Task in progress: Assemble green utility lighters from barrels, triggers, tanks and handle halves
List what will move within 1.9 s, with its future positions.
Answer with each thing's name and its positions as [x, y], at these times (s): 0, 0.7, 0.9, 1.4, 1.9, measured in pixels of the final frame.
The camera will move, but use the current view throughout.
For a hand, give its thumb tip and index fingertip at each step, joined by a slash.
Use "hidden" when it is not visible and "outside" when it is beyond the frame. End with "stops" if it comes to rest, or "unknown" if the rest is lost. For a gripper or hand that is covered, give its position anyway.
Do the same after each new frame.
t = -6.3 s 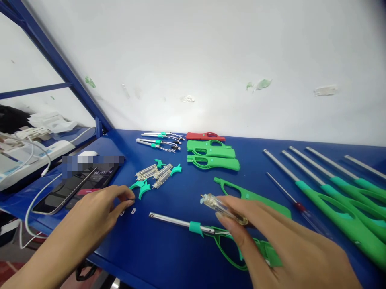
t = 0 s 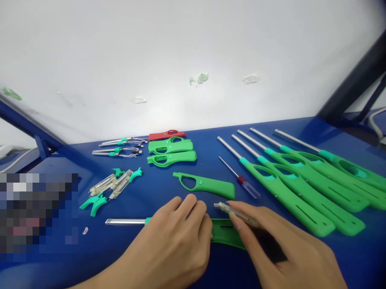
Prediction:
left hand: [201, 226]/[204, 223] [197, 223]/[201, 227] [196, 227]/[200, 233] [192, 225]/[197, 232] [191, 225]/[198, 232]

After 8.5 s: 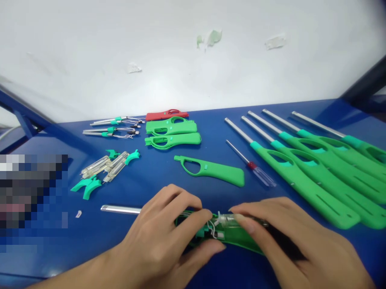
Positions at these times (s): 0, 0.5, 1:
left hand: [215, 232]/[212, 218] [213, 232]/[211, 226] [211, 229]/[208, 233]
right hand: [242, 216]/[233, 214] [240, 220]/[225, 217] [238, 218]/[226, 217]

